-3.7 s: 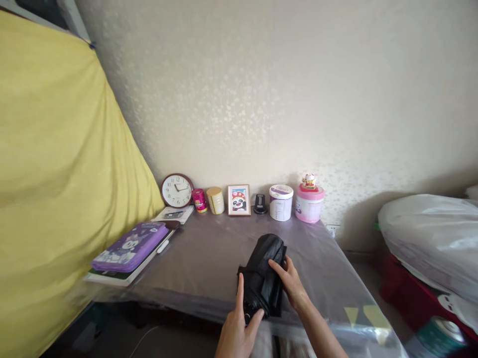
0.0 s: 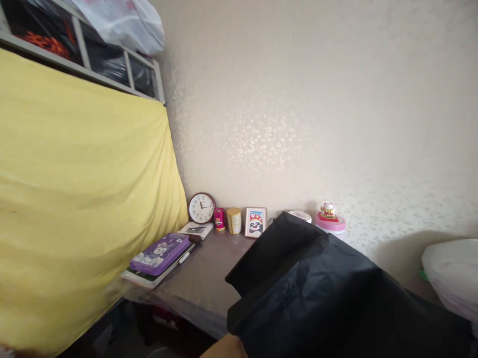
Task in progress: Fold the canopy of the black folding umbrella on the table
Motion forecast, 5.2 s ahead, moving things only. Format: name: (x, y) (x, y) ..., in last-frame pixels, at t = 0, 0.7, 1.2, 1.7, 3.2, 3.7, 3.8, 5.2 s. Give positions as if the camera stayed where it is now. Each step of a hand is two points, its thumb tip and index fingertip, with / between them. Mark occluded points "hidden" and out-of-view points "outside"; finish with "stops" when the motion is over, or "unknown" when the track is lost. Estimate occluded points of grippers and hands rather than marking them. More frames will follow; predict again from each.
black folding umbrella: hidden (282, 294) (274, 301) (274, 303) (277, 308) (278, 309) (278, 309) hidden

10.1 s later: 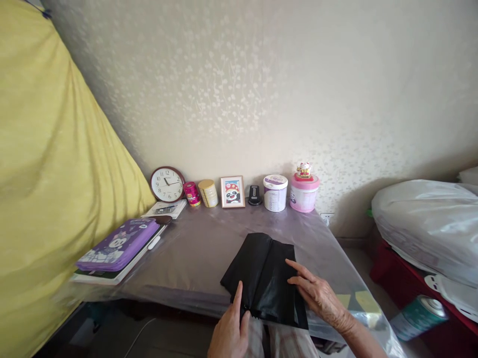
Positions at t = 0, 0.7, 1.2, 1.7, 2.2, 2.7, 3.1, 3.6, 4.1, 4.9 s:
black folding umbrella: (264, 279) (259, 277) (256, 278) (257, 276) (256, 276) (257, 274) (257, 272) (257, 277) (255, 276) (260, 277)
left hand: (243, 311)/(239, 283) (245, 315)/(237, 282) (246, 319)/(237, 280) (243, 318)/(249, 284) (245, 318)/(244, 286) (245, 314)/(242, 291) (245, 318)/(237, 283) stops
right hand: (301, 283)/(289, 283) (253, 247)/(246, 246) (243, 250)/(238, 250) (242, 250)/(238, 251) (241, 250)/(236, 252) (248, 277)/(244, 277) (241, 308)/(234, 283) (246, 263)/(240, 259) (250, 241)/(246, 236) (301, 270)/(293, 261)

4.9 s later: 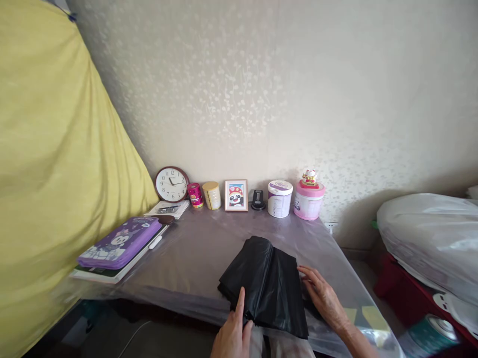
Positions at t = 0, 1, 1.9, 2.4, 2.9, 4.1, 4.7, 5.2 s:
black folding umbrella: (263, 284) (260, 284) (256, 282) (257, 282) (257, 280) (259, 282) (259, 281) (254, 279)
right hand: (306, 279)/(297, 270) (268, 259)/(260, 258) (244, 257)/(239, 256) (252, 258)/(247, 255) (262, 239)/(257, 236) (306, 283)/(299, 276) (299, 286)/(287, 278) (275, 262)/(266, 262)

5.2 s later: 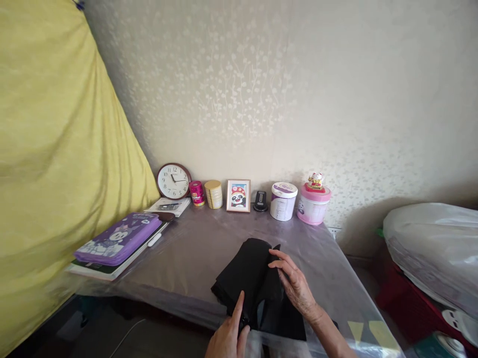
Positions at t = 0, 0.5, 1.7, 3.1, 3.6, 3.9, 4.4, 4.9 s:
right hand: (279, 269)/(269, 268) (244, 263)/(238, 264) (244, 269)/(238, 267) (299, 275)/(293, 272) (294, 289)/(284, 283) (299, 289)/(288, 285) (280, 266)/(270, 262) (250, 262)/(242, 259)

